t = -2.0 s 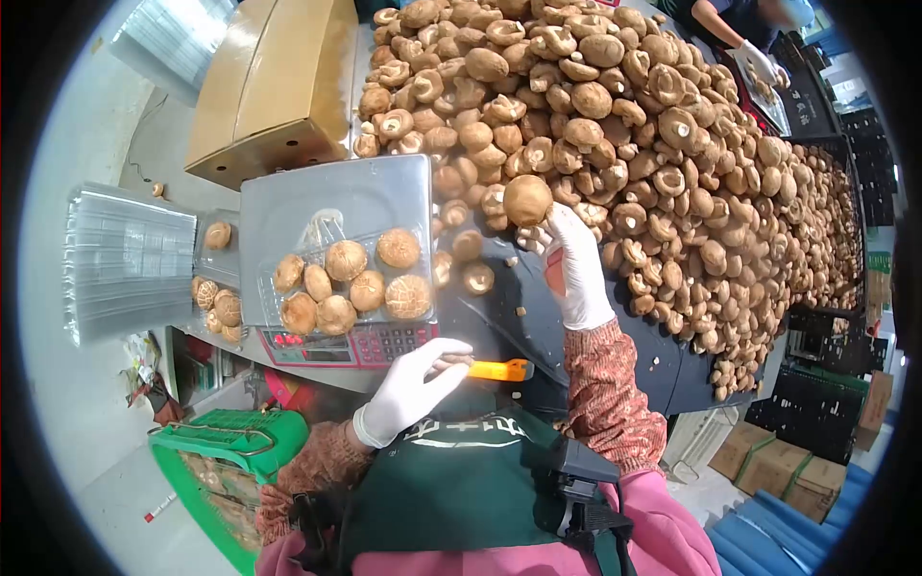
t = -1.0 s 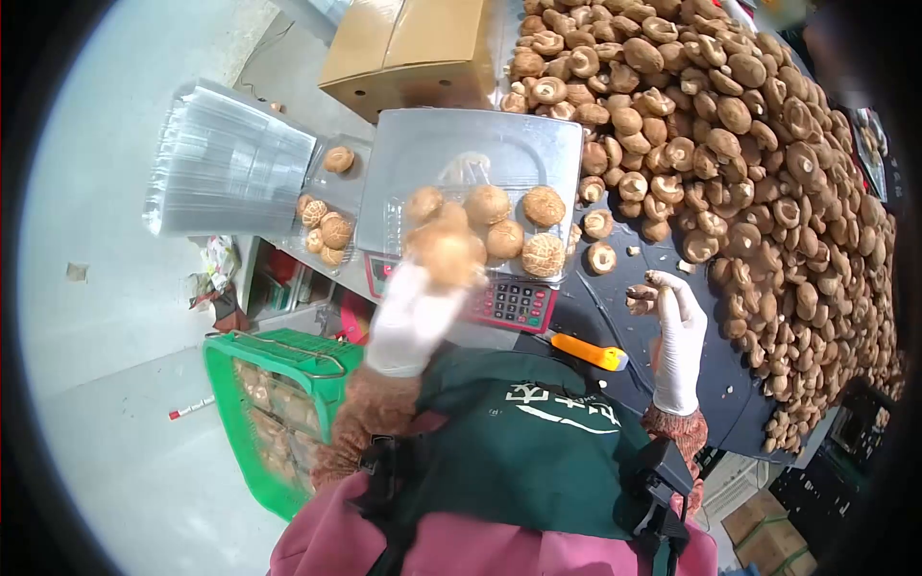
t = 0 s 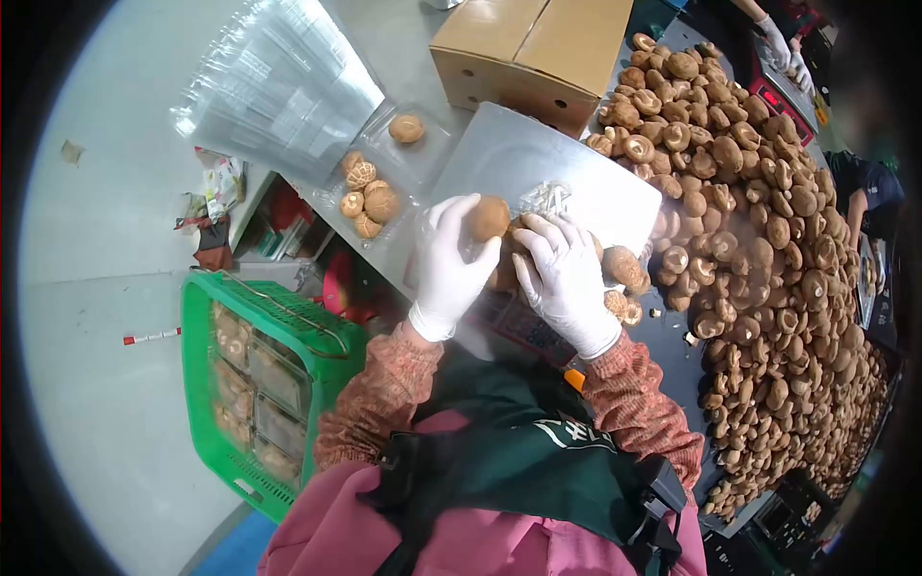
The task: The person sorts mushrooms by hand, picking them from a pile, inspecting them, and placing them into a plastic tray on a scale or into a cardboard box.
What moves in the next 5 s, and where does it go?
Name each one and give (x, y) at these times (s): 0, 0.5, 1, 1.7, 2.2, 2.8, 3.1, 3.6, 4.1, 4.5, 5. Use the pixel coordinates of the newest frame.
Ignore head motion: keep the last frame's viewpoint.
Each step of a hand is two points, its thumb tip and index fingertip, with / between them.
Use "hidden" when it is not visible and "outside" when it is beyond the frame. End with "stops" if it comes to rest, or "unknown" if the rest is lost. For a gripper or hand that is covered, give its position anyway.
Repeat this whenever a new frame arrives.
clear plastic tray of mushrooms: (555, 262) (555, 262) (555, 262) (562, 267) (554, 204) (574, 13) outside stops
large brown mushroom: (503, 269) (503, 269) (503, 269) (505, 272) (496, 210) (527, 2) outside outside hidden hidden hidden
brown mushroom: (487, 217) (505, 228) (504, 228) (501, 226) (488, 161) outside outside outside hidden hidden hidden
empty clear plastic tray: hidden hidden hidden hidden hidden hidden hidden hidden (544, 219) (563, 226) (575, 224)
brown mushroom: hidden hidden hidden hidden hidden hidden hidden hidden (715, 276) (718, 275) (716, 338)
left hand: (487, 238)/(473, 195) (504, 250)/(494, 208) (372, 202)/(373, 179) (465, 274)/(465, 260) (455, 204)/(454, 192) (392, 29)/outside (216, 104)/(211, 99) (210, 110)/(201, 108) (526, 279)/(543, 259) (574, 321)/(596, 288) (679, 359)/(707, 311)
right hand: (523, 259)/(521, 227) (616, 237)/(615, 200) (700, 321)/(693, 306) (641, 314)/(634, 304) (647, 258)/(646, 252) (637, 53)/(634, 52) (653, 58)/(643, 52) (750, 312)/(743, 288) (708, 363)/(710, 349) (711, 288)/(723, 277) (716, 351)/(707, 340)

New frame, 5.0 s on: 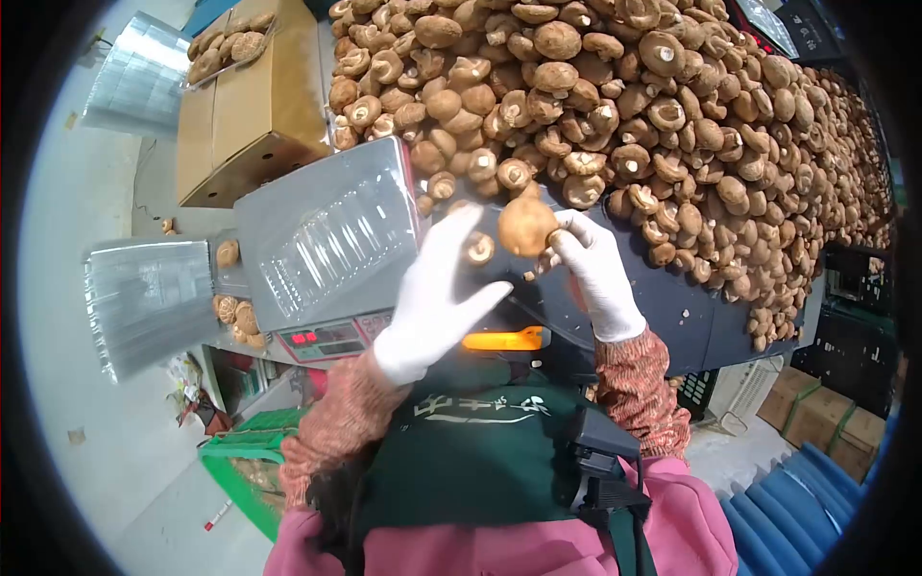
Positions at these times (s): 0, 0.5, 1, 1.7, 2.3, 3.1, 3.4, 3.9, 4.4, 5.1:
brown mushroom: (527, 226) (519, 292) hidden hidden hidden hidden hidden hidden hidden hidden
brown mushroom: hidden hidden hidden (678, 267) (658, 351) hidden hidden hidden hidden hidden
small brown mushroom: hidden hidden hidden hidden (672, 259) (687, 341) hidden hidden hidden hidden
round brown mushroom: hidden hidden hidden hidden hidden hidden hidden hidden (670, 253) (640, 297)
left hand: (494, 284)/(479, 214) (524, 321)/(506, 254) (534, 331)/(541, 293) (573, 340)/(580, 327) (561, 324)/(576, 324) (628, 321)/(632, 321) (639, 326)/(640, 326) (630, 325)/(632, 323) (611, 313)/(617, 312) (643, 316)/(637, 269)
right hand: (548, 236)/(537, 229) (520, 294)/(517, 254) (660, 282)/(674, 262) (706, 271)/(669, 254) (656, 363)/(656, 344) (675, 347)/(676, 325) (685, 316)/(699, 297) (702, 361)/(712, 340) (679, 257)/(672, 248) (662, 295)/(648, 285)

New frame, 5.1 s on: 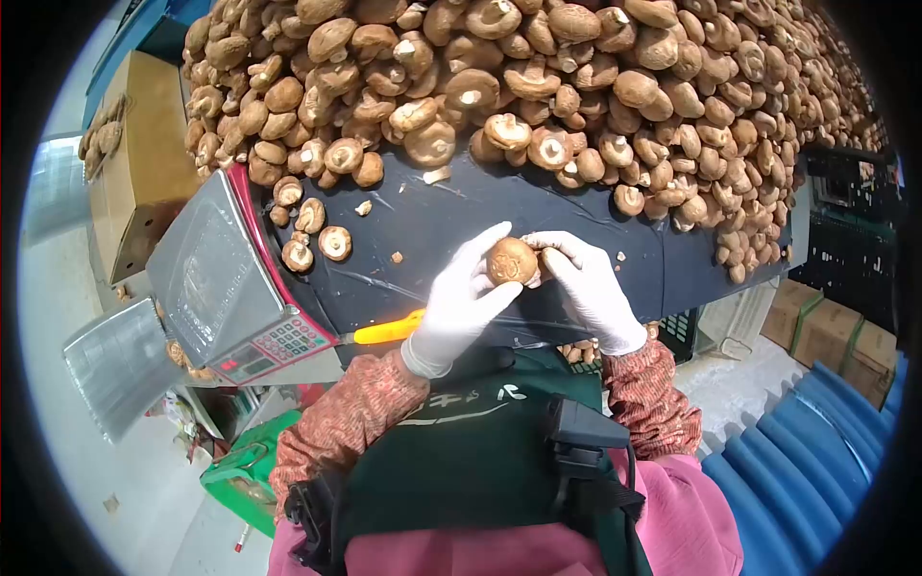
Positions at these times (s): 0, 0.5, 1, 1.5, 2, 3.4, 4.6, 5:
round brown mushroom: (511, 262) (494, 265) (462, 267) (445, 321) hidden (462, 335) (479, 311) (487, 320)
wide brown mushroom: (550, 148) (560, 137) (525, 184) (480, 271) (486, 267) hidden hidden hidden
mushroom with cracked cap: hidden hidden hidden hidden hidden hidden (598, 148) (583, 176)
left hand: (514, 288)/(502, 226) (493, 281)/(486, 237) (464, 289)/(462, 233) (451, 276)/(467, 291) (468, 289)/(469, 275) (480, 299)/(489, 312) (496, 277)/(517, 270) (504, 279)/(522, 279)
right hand: (545, 252)/(526, 242) (560, 154)/(574, 116) (530, 215)/(536, 150) (485, 306)/(475, 244) (494, 292)/(488, 238) (594, 179)/(589, 140) (631, 320)/(614, 279) (605, 177)/(600, 137)

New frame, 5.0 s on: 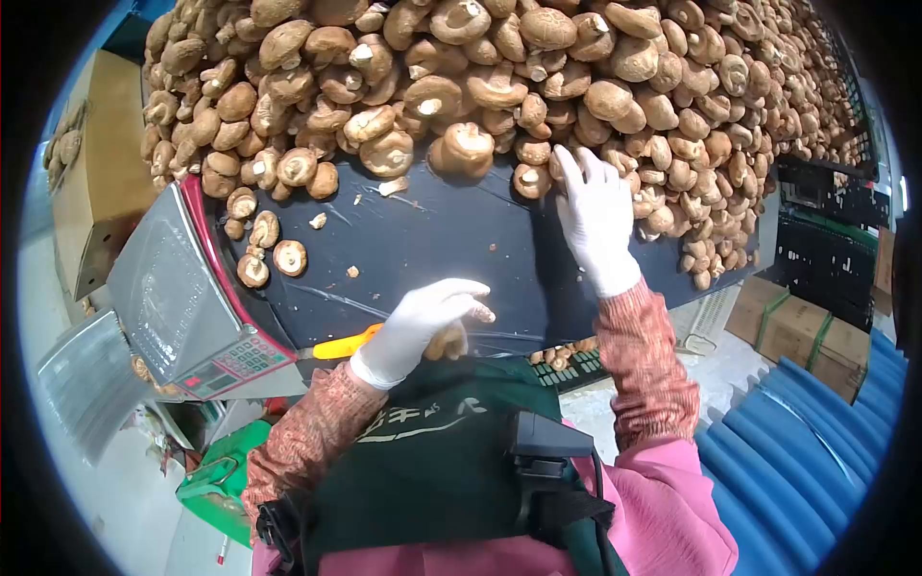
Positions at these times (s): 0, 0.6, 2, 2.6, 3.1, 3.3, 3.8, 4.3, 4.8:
round brown mushroom: (445, 341) (438, 341) (423, 333) (421, 334) hidden hidden hidden hidden hidden
mushroom with cracked cap: (547, 194) (517, 242) (448, 277) (441, 282) (320, 295) (319, 303) (405, 310) (400, 305) (373, 288)
round tan mushroom: hidden hidden (517, 203) (485, 254) (360, 267) (359, 276) (455, 301) (447, 291) (429, 282)
left hand: (462, 301)/(481, 298) (452, 296)/(478, 278) (446, 296)/(448, 259) (433, 293)/(445, 259) (330, 323)/(311, 260) (328, 331)/(311, 268) (414, 334)/(406, 280) (408, 326)/(397, 273) (377, 305)/(365, 256)
right hand: (570, 190)/(567, 150) (537, 255)/(520, 210) (525, 219)/(533, 182) (505, 266)/(492, 223) (371, 306)/(357, 225) (370, 314)/(355, 239) (456, 332)/(456, 271) (454, 320)/(445, 266) (439, 311)/(422, 267)

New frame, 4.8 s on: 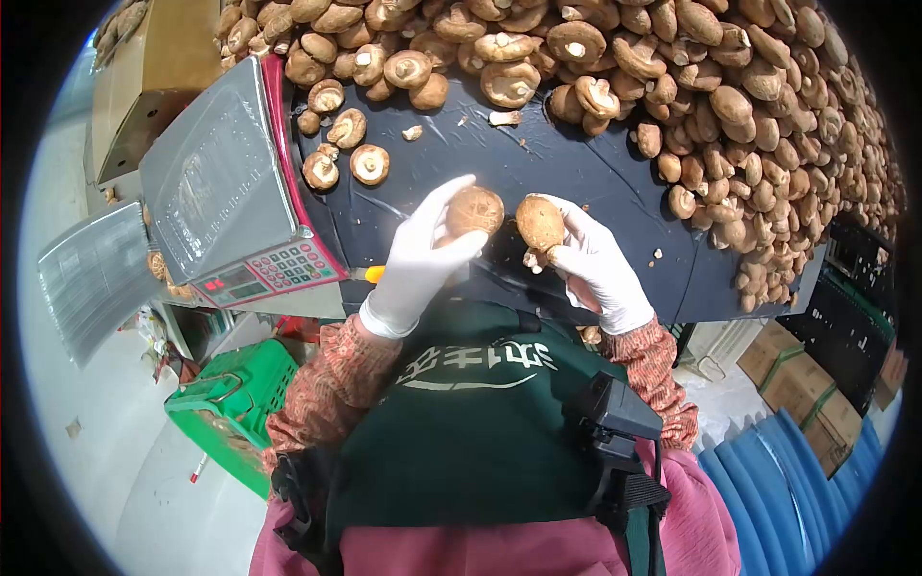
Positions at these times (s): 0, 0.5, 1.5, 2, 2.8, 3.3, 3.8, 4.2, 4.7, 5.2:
round brown mushroom: hidden hidden (470, 258) (482, 302) (488, 305) (492, 306) (476, 302) (474, 300) (485, 305) (491, 316)
mushroom with cracked cap: (474, 213) (484, 211) (486, 227) hidden hidden hidden hidden (522, 268) (527, 278) (534, 291)
round tan mushroom: (540, 222) (537, 224) (529, 239) (527, 246) (535, 250) (540, 246) (516, 241) (510, 240) (519, 251) (530, 257)
left hand: (475, 232)/(470, 178) (469, 237)/(497, 196) (523, 270)/(503, 202) (531, 260)/(541, 253) (540, 269)/(550, 255) (545, 268)/(552, 249) (517, 257)/(529, 242) (505, 259)/(520, 236) (509, 261)/(520, 243) (514, 255)/(528, 255)
right hand: (551, 253)/(530, 205) (548, 252)/(528, 201) (538, 275)/(524, 209) (540, 276)/(520, 213) (574, 270)/(565, 250) (603, 259)/(596, 253) (682, 252)/(668, 233) (762, 300)/(768, 272) (653, 418)/(653, 422) (584, 457)/(589, 462)

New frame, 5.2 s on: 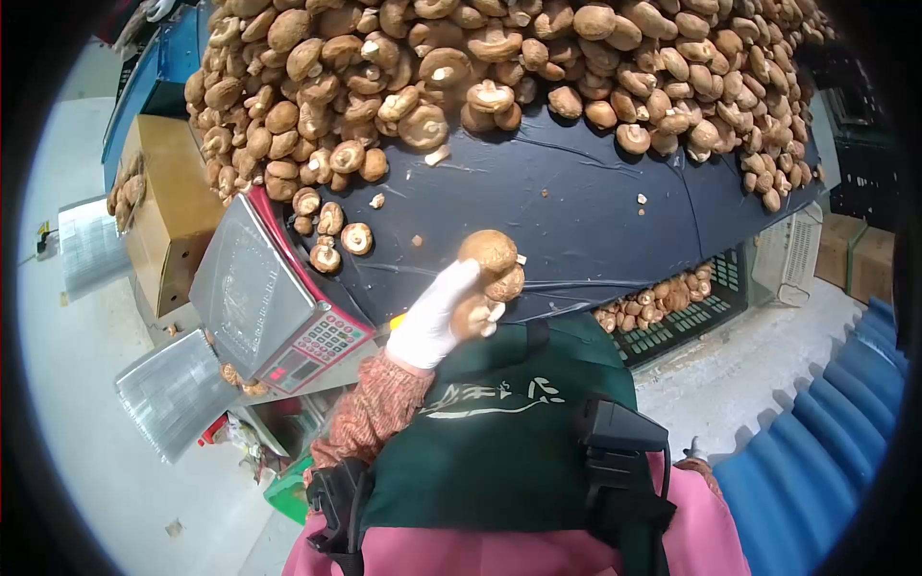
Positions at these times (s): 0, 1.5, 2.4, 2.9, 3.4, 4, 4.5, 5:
round brown mushroom: (474, 317) (473, 329) (466, 290) (422, 283) (409, 299) (420, 299) (432, 299) (445, 301)
mushroom with cracked cap: (504, 282) (521, 273) hidden hidden hidden hidden hidden hidden
round tan mushroom: (487, 255) (488, 262) (479, 241) (426, 233) (411, 252) (423, 250) (443, 250) (459, 253)
small pale brown mushroom: (632, 138) (632, 138) (632, 138) (632, 138) (632, 138) (632, 138) (631, 139) (610, 163)
left hand: (462, 257)/(493, 255) (476, 279)/(504, 267) (447, 226)/(486, 210) (389, 221)/(433, 201) (378, 246)/(417, 224) (389, 240)/(432, 219) (415, 247)/(441, 216) (425, 243)/(459, 220)
right hand: (688, 438)/(696, 442) (503, 288)/(499, 222) (712, 187)/(657, 181) (604, 195)/(607, 160) (670, 275)/(687, 242) (736, 246)/(686, 210) (622, 156)/(651, 125) (634, 156)/(609, 145)

